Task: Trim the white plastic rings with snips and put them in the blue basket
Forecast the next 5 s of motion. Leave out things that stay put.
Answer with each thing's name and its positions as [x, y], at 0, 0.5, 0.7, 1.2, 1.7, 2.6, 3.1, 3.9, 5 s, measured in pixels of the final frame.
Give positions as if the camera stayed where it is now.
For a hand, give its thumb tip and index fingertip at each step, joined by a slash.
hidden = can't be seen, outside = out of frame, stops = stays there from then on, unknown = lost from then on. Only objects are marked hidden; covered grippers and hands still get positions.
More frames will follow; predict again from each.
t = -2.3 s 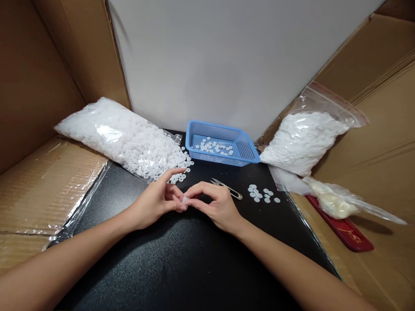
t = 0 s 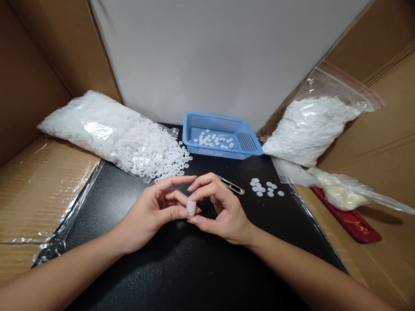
metal thread snips: [231, 186] [231, 186] [231, 186] [231, 186] [231, 186] [200, 198] [209, 199] stops
stack of white plastic rings: [191, 208] [188, 206] [189, 208] [183, 200] stops
left hand: [195, 209]/[199, 181] [193, 204]/[195, 182] [195, 208]/[197, 183] [188, 197]/[185, 193] [188, 194]/[187, 191] [190, 195]/[189, 190] [190, 197]/[181, 195] [192, 197]/[178, 200] [192, 198]/[177, 203]
right hand: [188, 216]/[191, 205] [188, 219]/[190, 203] [192, 199]/[191, 202] [252, 178]/[257, 182] [243, 172]/[251, 179] [208, 202]/[196, 180] [204, 205]/[192, 187] [202, 207]/[189, 189] [202, 207]/[187, 190]

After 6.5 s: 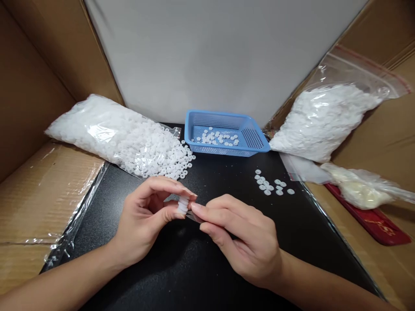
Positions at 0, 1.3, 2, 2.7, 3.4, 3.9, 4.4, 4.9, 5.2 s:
metal thread snips: [195, 216] [229, 228] [226, 224] [225, 213] [219, 217] [213, 219] [216, 212] [218, 206] [210, 190]
stack of white plastic rings: [183, 206] [189, 203] [194, 211] [196, 208] [192, 210] [191, 213] [192, 209] [193, 210] [188, 201]
left hand: [188, 209]/[185, 193] [193, 210]/[185, 177] [195, 218]/[190, 178] [190, 202]/[182, 160] [196, 205]/[193, 175] [196, 205]/[195, 177] [192, 199]/[197, 180] [191, 203]/[199, 186] [190, 200]/[189, 178]
right hand: [205, 222]/[190, 208] [205, 209]/[215, 224] [192, 234]/[200, 203] [192, 215]/[196, 197] [190, 220]/[189, 206] [191, 217]/[191, 208] [192, 216]/[190, 205] [195, 213]/[186, 201] [212, 198]/[195, 171]

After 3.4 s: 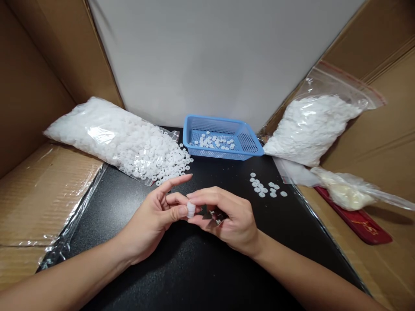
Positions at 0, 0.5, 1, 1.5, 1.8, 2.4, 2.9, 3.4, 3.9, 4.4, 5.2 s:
metal thread snips: [217, 217] [212, 218] [214, 212] [216, 206] [209, 190] [208, 205] [206, 205] [206, 206] [206, 206] [207, 205] [214, 187]
stack of white plastic rings: [191, 210] [191, 213] [191, 209] [192, 210] [188, 201] [184, 196] [185, 201] [185, 202] [185, 201] [185, 202] [187, 204]
left hand: [196, 205]/[192, 177] [195, 204]/[194, 179] [191, 199]/[196, 182] [191, 203]/[198, 187] [189, 199]/[189, 179] [189, 196]/[184, 188] [192, 200]/[186, 193] [192, 202]/[188, 195] [193, 201]/[188, 196] [192, 202]/[190, 196] [189, 207]/[184, 173]
right hand: [189, 220]/[188, 206] [190, 218]/[190, 208] [191, 216]/[189, 206] [194, 213]/[185, 201] [210, 198]/[195, 173] [203, 212]/[188, 186] [203, 212]/[185, 189] [203, 212]/[189, 191] [204, 211]/[191, 192] [204, 212]/[191, 192] [221, 194]/[209, 169]

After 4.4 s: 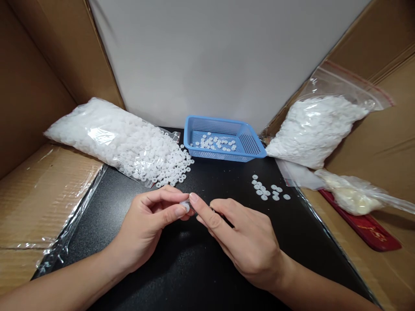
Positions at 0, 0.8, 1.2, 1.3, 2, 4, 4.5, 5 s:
metal thread snips: [207, 210] [216, 191] [206, 204] [213, 206] [209, 209] hidden hidden hidden
left hand: [192, 206]/[190, 201] [189, 211]/[184, 176] [190, 210]/[185, 177] [190, 209]/[185, 182] [193, 209]/[184, 205] unknown
right hand: [204, 216]/[192, 196] [222, 199]/[210, 173] [216, 208]/[201, 187] [213, 213]/[197, 193] [206, 215]/[191, 196] unknown

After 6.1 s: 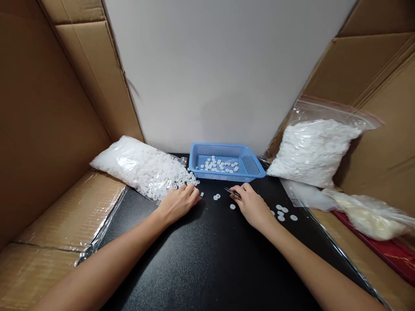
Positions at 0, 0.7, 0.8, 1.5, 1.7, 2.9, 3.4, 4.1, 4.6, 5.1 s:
metal thread snips: [234, 194] [228, 201] [225, 210] [222, 224] [231, 201] [217, 195] [222, 189] [219, 206] [217, 210] [216, 217]
stack of white plastic rings: hidden [197, 206] [200, 210] [210, 221] [220, 200] [207, 195] [213, 189] [206, 206] [202, 209] [202, 210]
left hand: [196, 201]/[196, 193] [202, 205]/[203, 205] [207, 212]/[206, 211] [214, 224]/[212, 224] [198, 202]/[200, 204] [195, 199]/[197, 191] [211, 226]/[219, 222] [207, 204]/[209, 208] [206, 204]/[209, 220] [211, 205]/[210, 220]
right hand: [233, 195]/[229, 195] [213, 198]/[206, 195] [207, 209]/[204, 200] [213, 213]/[210, 214] [219, 201]/[218, 202] [202, 196]/[205, 194] [210, 188]/[213, 188] [204, 205]/[205, 201] [201, 223]/[198, 200] [200, 220]/[197, 205]

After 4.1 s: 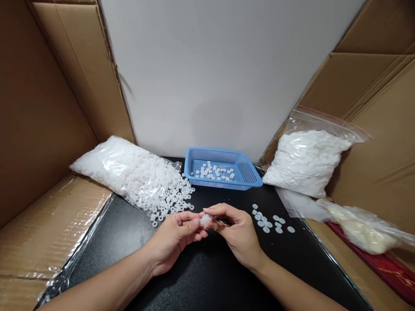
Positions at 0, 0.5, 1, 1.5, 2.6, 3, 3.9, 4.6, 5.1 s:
metal thread snips: [220, 222] [219, 228] [217, 236] [218, 227] [219, 240] [222, 237] [220, 240] stops
stack of white plastic rings: [206, 221] [202, 226] [201, 226] [201, 226] [202, 233] [203, 233] [202, 238] stops
left hand: [207, 219]/[208, 223] [207, 222]/[208, 239] [212, 222]/[210, 238] [206, 217]/[208, 235] [205, 224]/[203, 232] [208, 224]/[209, 242] [205, 224]/[204, 239] [209, 228]/[207, 235] [206, 224]/[208, 236]
right hand: [203, 222]/[203, 215] [201, 244]/[196, 215] [198, 238]/[195, 220] [197, 240]/[197, 218] [202, 241]/[199, 225] [200, 242]/[200, 226] [198, 246]/[200, 231] [199, 244]/[203, 230] [200, 248]/[202, 231]

